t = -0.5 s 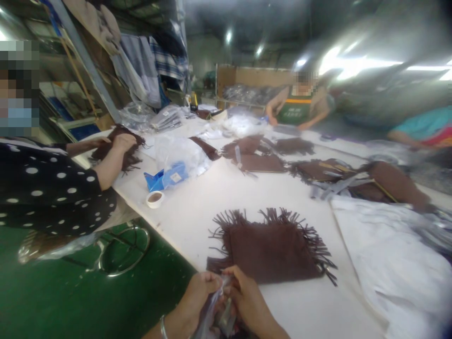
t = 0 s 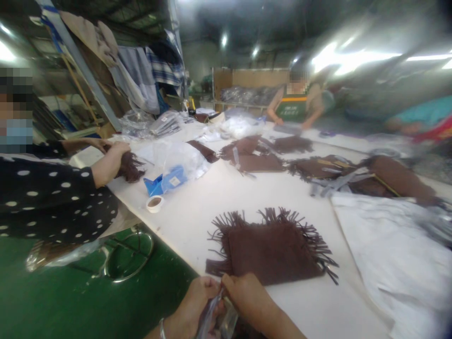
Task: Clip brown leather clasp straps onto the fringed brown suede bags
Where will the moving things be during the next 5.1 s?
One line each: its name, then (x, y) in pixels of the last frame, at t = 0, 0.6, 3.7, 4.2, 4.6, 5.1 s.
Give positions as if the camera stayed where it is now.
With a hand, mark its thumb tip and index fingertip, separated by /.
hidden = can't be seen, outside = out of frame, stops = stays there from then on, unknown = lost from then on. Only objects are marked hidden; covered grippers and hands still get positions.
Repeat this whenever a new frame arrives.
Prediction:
fringed brown suede bag: (270, 250) (270, 250) (270, 250) (270, 250) (202, 205) (225, 233)
plastic-wrapped clasp strap: (210, 315) (210, 326) hidden hidden (160, 244) hidden
left hand: (225, 284)/(221, 295) (227, 289)/(221, 301) (181, 230)/(183, 225) (213, 221)/(210, 207) (218, 252)/(217, 239) (216, 295)/(226, 269)
right hand: (229, 291)/(227, 291) (227, 299)/(229, 307) (228, 235)/(221, 229) unknown

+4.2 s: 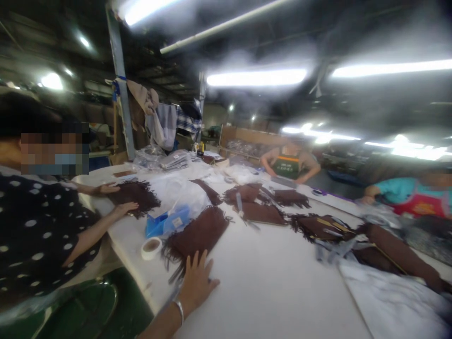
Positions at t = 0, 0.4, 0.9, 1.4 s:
fringed brown suede bag: (200, 235) (207, 258) (239, 307) (257, 310)
left hand: (217, 280)/(214, 260) (224, 333)/(222, 310) outside outside

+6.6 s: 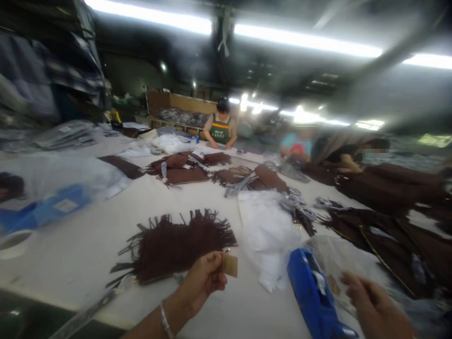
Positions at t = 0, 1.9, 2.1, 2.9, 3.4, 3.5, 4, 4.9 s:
brown paper hang tag with string: (229, 265) hidden hidden hidden hidden hidden (136, 302) (139, 306)
left hand: (225, 259)/(226, 263) (114, 305)/(120, 306) unknown
right hand: (320, 284)/(316, 282) (126, 301)/(128, 312) (133, 279)/(135, 288) (153, 270)/(145, 278) (147, 271)/(142, 278) (147, 271)/(142, 278) (149, 270)/(141, 277) (142, 282)/(137, 286)

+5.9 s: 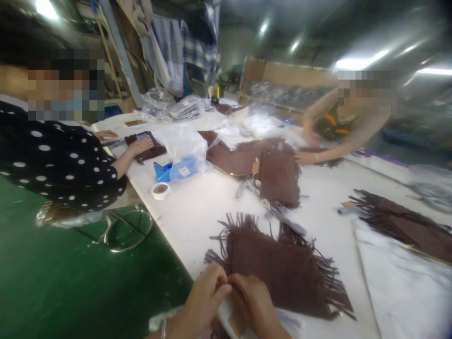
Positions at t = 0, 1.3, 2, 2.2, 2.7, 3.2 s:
brown paper hang tag with string: (238, 323) (229, 315) (225, 306) (225, 306) (231, 302) (229, 306)
left hand: (223, 285)/(224, 286) (227, 259)/(226, 265) (227, 269)/(226, 272) (227, 269)/(226, 273) (226, 271)/(226, 277) (223, 288)/(230, 290)
right hand: (233, 288)/(228, 290) (231, 272)/(226, 277) (231, 264)/(229, 267) (231, 264)/(230, 271) (240, 273)/(234, 274) (243, 306)/(234, 287)

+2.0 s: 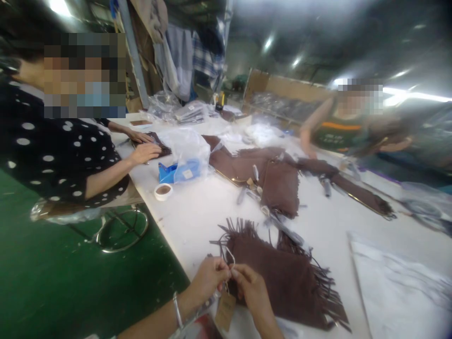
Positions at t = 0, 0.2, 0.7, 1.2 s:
left hand: (228, 274)/(226, 278) (228, 274)/(226, 278) (228, 276)/(227, 282) (225, 293)/(231, 295)
right hand: (233, 269)/(229, 273) (233, 269)/(231, 276) (241, 279)/(234, 280) (243, 313)/(234, 293)

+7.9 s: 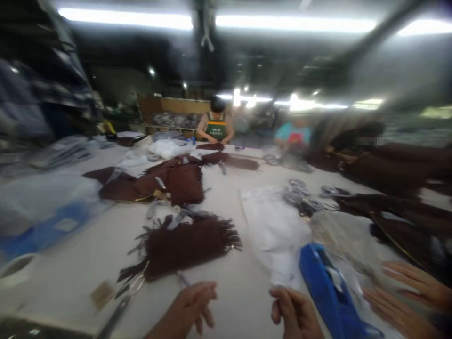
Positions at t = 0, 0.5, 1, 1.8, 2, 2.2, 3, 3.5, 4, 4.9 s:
left hand: (205, 287)/(212, 285) (187, 308)/(189, 329) (153, 288)/(163, 275) (154, 261)/(160, 256) (154, 261)/(158, 258) (155, 264)/(158, 266) (156, 275)/(162, 268) (155, 265)/(163, 259) (158, 264)/(162, 261) (158, 262)/(163, 260)

